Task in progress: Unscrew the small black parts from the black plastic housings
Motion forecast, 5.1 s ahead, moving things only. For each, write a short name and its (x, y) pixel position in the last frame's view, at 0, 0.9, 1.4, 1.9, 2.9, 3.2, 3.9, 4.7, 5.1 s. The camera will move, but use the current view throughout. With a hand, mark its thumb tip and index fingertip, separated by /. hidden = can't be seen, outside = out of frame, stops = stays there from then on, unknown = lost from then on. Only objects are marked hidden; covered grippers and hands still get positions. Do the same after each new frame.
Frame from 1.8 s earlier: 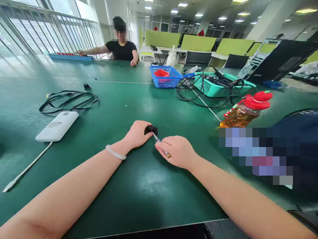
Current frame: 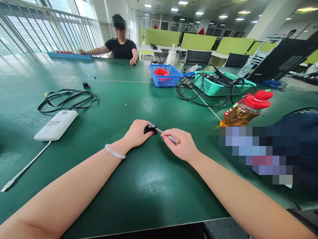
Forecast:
black plastic housing: (150, 129) (153, 136) stops
clear-handled screwdriver: (167, 135) (173, 127) (174, 127) (174, 127) (183, 127) (172, 136) (158, 154) (176, 129) (174, 128)
small black part with metal contacts: (152, 126) (154, 134) (155, 134) (155, 134) (170, 144) stops
left hand: (152, 132)/(151, 127) (156, 141)/(155, 134) stops
right hand: (165, 136)/(162, 138) (174, 122)/(175, 125) (175, 122)/(176, 124) (176, 121)/(177, 124) (182, 121)/(184, 126) (169, 135)/(171, 139) (156, 157)/(158, 158) (175, 121)/(177, 126) (171, 125)/(173, 129)

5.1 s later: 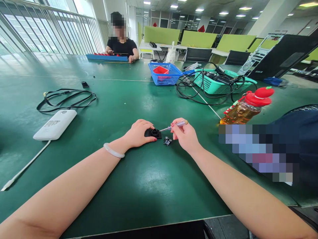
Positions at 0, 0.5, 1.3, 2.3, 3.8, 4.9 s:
clear-handled screwdriver: (173, 127) (173, 126) (167, 134) (174, 128) (182, 130) (179, 131)
left hand: (156, 140)/(154, 131) (156, 140)/(154, 131) (156, 141)/(152, 131) (156, 131)/(155, 125) (158, 138)/(160, 127) (161, 144)/(163, 130)
right hand: (170, 123)/(172, 127) (170, 123)/(172, 126) (163, 134)/(164, 137) (175, 125)/(174, 128) (178, 121)/(181, 125) (177, 120)/(180, 128)

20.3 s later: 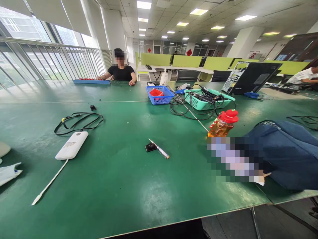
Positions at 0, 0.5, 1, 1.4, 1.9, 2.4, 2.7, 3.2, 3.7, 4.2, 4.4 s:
clear-handled screwdriver: (159, 149) (159, 149) (159, 149) (161, 149) (166, 141) (165, 150) (164, 152) (164, 154) (158, 163) (158, 162) (160, 159)

